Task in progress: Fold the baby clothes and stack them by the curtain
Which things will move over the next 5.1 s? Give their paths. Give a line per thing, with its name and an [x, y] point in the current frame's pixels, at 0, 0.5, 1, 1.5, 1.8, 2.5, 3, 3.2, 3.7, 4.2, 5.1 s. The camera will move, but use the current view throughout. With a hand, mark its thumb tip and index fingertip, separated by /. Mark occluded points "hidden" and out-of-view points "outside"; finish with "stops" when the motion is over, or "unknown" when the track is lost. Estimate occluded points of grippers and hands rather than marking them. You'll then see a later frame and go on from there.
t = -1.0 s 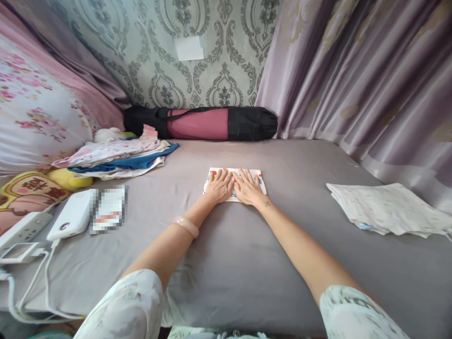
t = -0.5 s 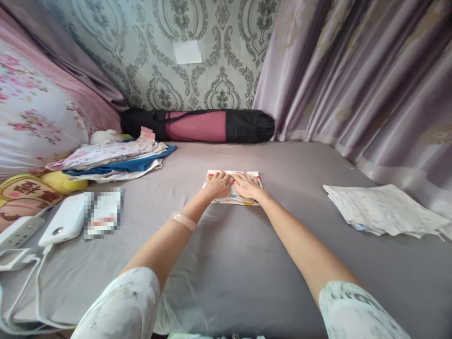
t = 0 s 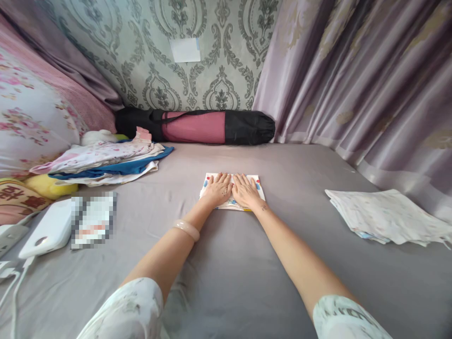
left hand: [231, 185]/[231, 175] [229, 181]/[224, 172] [224, 183]/[220, 174] [230, 190]/[224, 179] [229, 192]/[223, 181] [188, 179]/[197, 177] [188, 178]/[196, 177] [187, 178]/[196, 177] [188, 178]/[196, 177] [221, 188]/[217, 178] [227, 188]/[227, 177]
right hand: [234, 185]/[234, 175] [242, 180]/[243, 171] [244, 184]/[249, 175] [235, 189]/[239, 179] [235, 190]/[239, 180] unknown

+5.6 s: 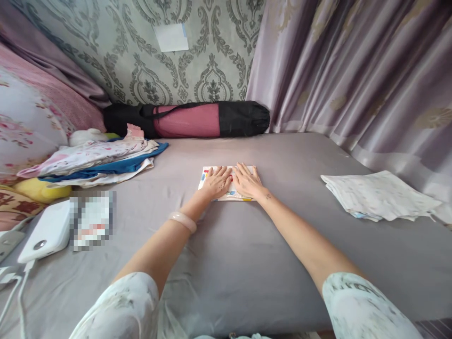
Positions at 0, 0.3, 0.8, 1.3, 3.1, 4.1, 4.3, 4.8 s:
white baby garment with colourful letters: [230, 183] [230, 183] [230, 183] [232, 184] [267, 180] [392, 188] [389, 189] [383, 189]
left hand: [230, 177]/[233, 169] [230, 178]/[231, 169] [231, 186]/[229, 176] [211, 174]/[207, 170] [239, 170]/[232, 169] [366, 188]/[356, 187] [363, 190]/[356, 191] [351, 189]/[347, 191]
right hand: [235, 176]/[234, 167] [234, 178]/[233, 168] [235, 187]/[233, 177] [254, 171]/[249, 171] [297, 178]/[297, 179] [435, 175]/[436, 174] [430, 177]/[432, 178] [429, 183]/[426, 181]

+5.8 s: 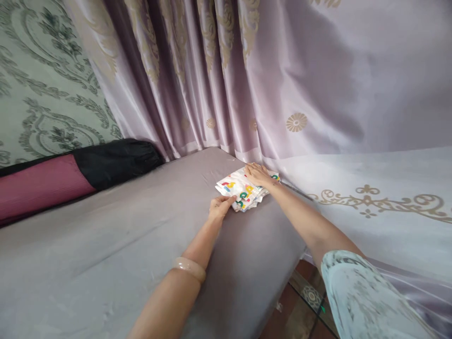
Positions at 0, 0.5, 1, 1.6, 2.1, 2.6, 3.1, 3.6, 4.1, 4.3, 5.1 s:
left hand: [237, 196]/[234, 201] [239, 198]/[234, 203] [238, 198]/[235, 204] [222, 207]/[224, 208] [150, 226]/[154, 224] [140, 232]/[140, 225] [141, 230]/[142, 224] [139, 231]/[142, 228] outside outside unknown
right hand: [245, 169]/[244, 168] [245, 171]/[245, 171] [231, 183]/[228, 178] [222, 189]/[217, 184] [227, 181]/[223, 176] [248, 176]/[252, 173] [229, 189]/[226, 183] [202, 192]/[200, 191] [135, 234]/[136, 237] stops

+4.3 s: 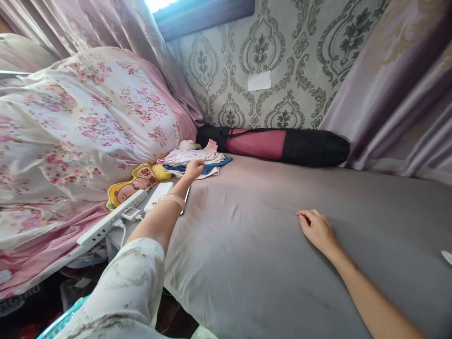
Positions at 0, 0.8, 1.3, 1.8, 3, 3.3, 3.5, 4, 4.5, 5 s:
pink heart-print long-sleeved baby shirt: [191, 155] [191, 155] [199, 152] [216, 149] [299, 199] [301, 191] [314, 195] [366, 224] [296, 245] [311, 154]
left hand: [203, 167]/[206, 166] [178, 160]/[175, 159] [183, 153]/[184, 150] [219, 131]/[220, 128] [321, 172]/[335, 154] [277, 160]/[288, 153] [273, 160]/[278, 155] [284, 146]/[280, 144] [258, 164]/[256, 163] [265, 134]/[266, 137]
right hand: [302, 216]/[297, 215] [302, 217]/[298, 216] [302, 217]/[297, 216] [302, 217]/[296, 216] [314, 206]/[311, 213] [338, 194]/[332, 191] [356, 178]/[353, 179] outside [393, 194]/[405, 195] [401, 128]/[388, 136]

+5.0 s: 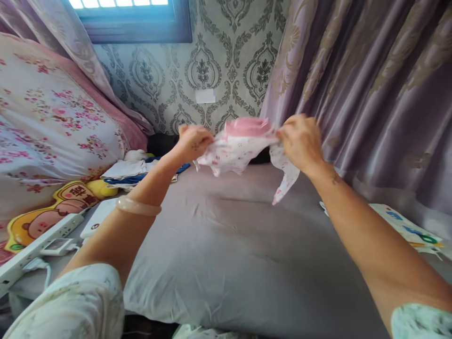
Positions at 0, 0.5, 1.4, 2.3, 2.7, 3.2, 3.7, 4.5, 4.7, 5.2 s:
pink heart-print long-sleeved baby shirt: [240, 151] [235, 177] [244, 166] [251, 235] [239, 239] [235, 219] [234, 208] stops
left hand: [209, 138]/[211, 140] [210, 137]/[212, 140] [208, 132]/[213, 131] [199, 159]/[200, 162] [213, 186]/[214, 188] [214, 180]/[213, 181] [217, 176]/[217, 178] [228, 177]/[225, 177] [228, 176]/[225, 173] [259, 187]/[264, 187]
right hand: [278, 132]/[277, 137] [275, 132]/[276, 137] [279, 131]/[276, 134] [294, 158]/[294, 165] [267, 190]/[266, 193] [258, 184]/[259, 186] [257, 180]/[258, 180] [243, 180]/[246, 175] [245, 177]/[247, 173] [275, 200]/[283, 201]

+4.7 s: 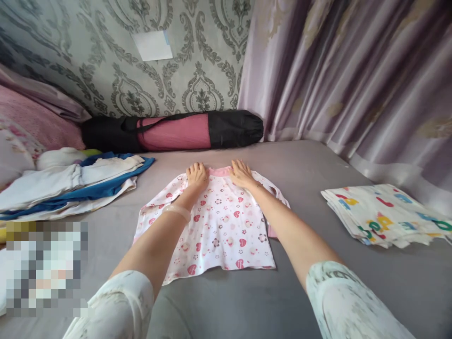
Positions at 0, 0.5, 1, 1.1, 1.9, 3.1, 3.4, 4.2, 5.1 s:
left hand: [207, 170]/[204, 166] [248, 181]/[254, 179] [258, 187]/[257, 178] [259, 187]/[257, 178] [260, 187]/[255, 175] [261, 192]/[254, 176] [265, 192]/[255, 176] [279, 273]/[271, 261] [279, 263]/[273, 267]
right hand: [230, 169]/[232, 162] [270, 198]/[279, 195] [294, 186]/[296, 184] [298, 188]/[301, 187] [307, 188]/[314, 186] [256, 182]/[255, 175] [278, 182]/[277, 176] [252, 181]/[250, 173] [244, 180]/[245, 171]

